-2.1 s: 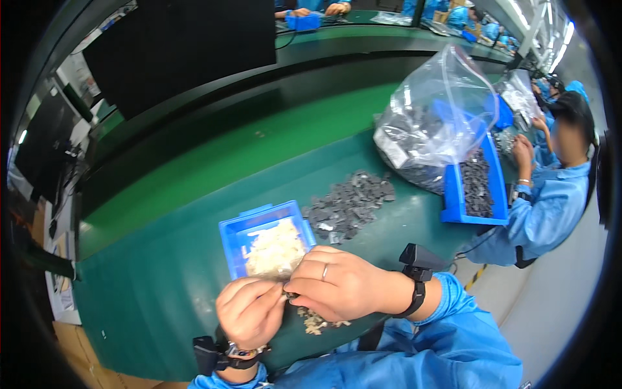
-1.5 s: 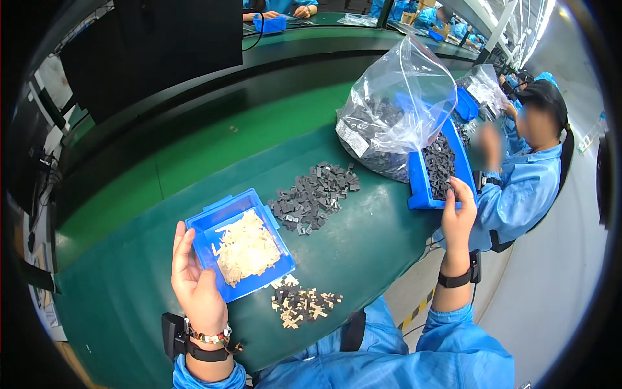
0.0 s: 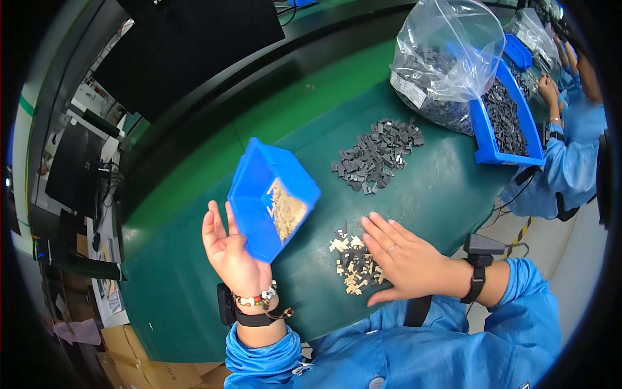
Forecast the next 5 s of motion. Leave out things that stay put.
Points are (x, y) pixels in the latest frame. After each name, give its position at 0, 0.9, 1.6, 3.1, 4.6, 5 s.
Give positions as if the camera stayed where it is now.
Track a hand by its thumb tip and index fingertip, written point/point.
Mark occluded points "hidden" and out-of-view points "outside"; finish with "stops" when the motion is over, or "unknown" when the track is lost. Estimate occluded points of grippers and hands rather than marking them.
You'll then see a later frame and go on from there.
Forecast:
small blue bin of cream paper scraps: (272, 200) (294, 203) (299, 201) (288, 189) stops
left hand: (244, 236)/(213, 206) (270, 229)/(254, 207) (282, 228)/(278, 214) (305, 235)/(303, 231) (311, 237)/(306, 233) (303, 240)/(304, 236)
right hand: (371, 302)/(370, 236) (384, 251)/(376, 243) (370, 262)/(368, 262) (322, 234)/(302, 224) (317, 232)/(312, 229) (312, 235)/(306, 231)

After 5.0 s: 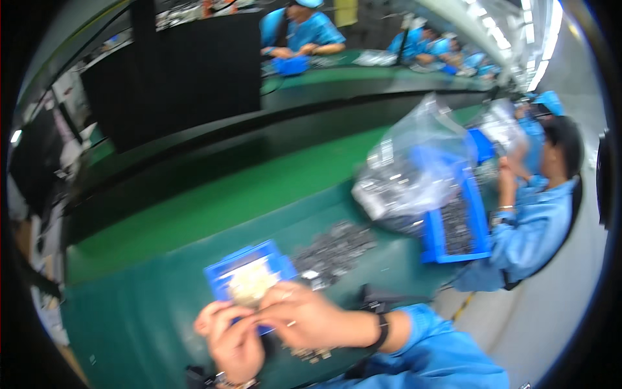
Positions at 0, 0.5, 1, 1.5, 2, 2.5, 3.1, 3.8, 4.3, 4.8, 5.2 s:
small black adhesive strip: hidden hidden hidden (261, 313) (265, 316) hidden hidden (268, 275) (280, 315) stops
left hand: (256, 324)/(257, 321) (236, 318)/(231, 316) (251, 316)/(250, 311) (260, 322)/(257, 312) (262, 326)/(262, 317) (249, 320)/(248, 304) (257, 327)/(260, 310) (273, 330)/(270, 327) (267, 325)/(263, 324) (270, 326)/(269, 324) (271, 327)/(269, 324)
right hand: (266, 323)/(261, 319) (266, 316)/(264, 314) (278, 308)/(277, 304) (273, 320)/(268, 316) (271, 319)/(270, 312) (350, 225)/(343, 209) (346, 235)/(337, 199) (277, 330)/(262, 276) (285, 320)/(283, 317) stops

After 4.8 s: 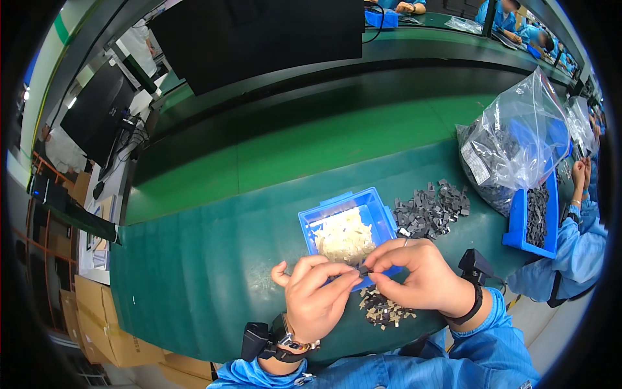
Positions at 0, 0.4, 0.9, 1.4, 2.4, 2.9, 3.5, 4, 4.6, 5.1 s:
small black adhesive strip: (368, 270) (371, 272) (372, 273) (373, 273) (376, 283) (368, 301) hidden hidden hidden hidden
small dark gray plastic part: (362, 270) (364, 275) (365, 277) (366, 277) (365, 294) (364, 307) (380, 319) hidden hidden hidden
left hand: (352, 282)/(354, 278) (354, 283)/(354, 279) (355, 285)/(354, 279) (357, 287)/(358, 281) (360, 298)/(359, 292) (362, 308)/(354, 308) (379, 322)/(367, 324) (379, 354)/(370, 351) (371, 346)/(369, 343) (372, 343)/(371, 340)
right hand: (375, 278)/(375, 274) (376, 279)/(376, 275) (378, 280)/(378, 279) (377, 281)/(379, 278) (374, 293)/(380, 294) (377, 308)/(372, 298) (384, 321)/(372, 315) (491, 285)/(492, 279) (451, 294)/(450, 288) (402, 308)/(403, 301)

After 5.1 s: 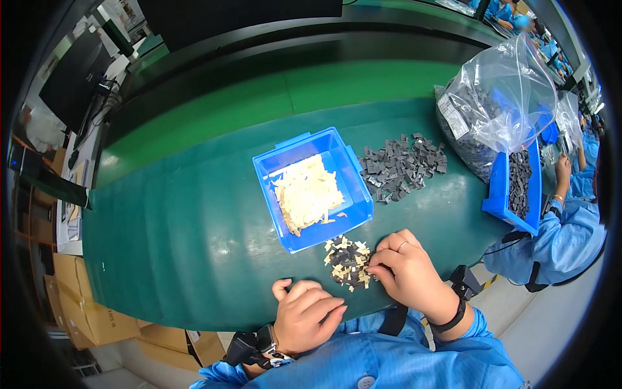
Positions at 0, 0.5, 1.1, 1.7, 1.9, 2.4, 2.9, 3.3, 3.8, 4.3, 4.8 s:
large blue tray of dark parts: (516, 177) (516, 177) (512, 172) (524, 170) (523, 172) (527, 197) (532, 194) (525, 194) (509, 177) (519, 176) (515, 178)
clear zip bag of dark parts: (494, 109) (494, 109) (494, 109) (494, 109) (494, 109) (494, 109) (492, 113) (485, 92) (486, 85) (488, 79) (484, 78)
left hand: (341, 309)/(340, 304) (329, 307)/(329, 304) (329, 302)/(330, 297) unknown
right hand: (373, 270)/(374, 262) (507, 230)/(514, 219) (508, 233)/(519, 227) (522, 218)/(531, 214) (515, 222)/(523, 218) (510, 254)/(520, 248) (517, 254)/(527, 248) (494, 256)/(506, 246) (464, 224)/(470, 216) (474, 194)/(481, 197) (464, 199)/(472, 199)

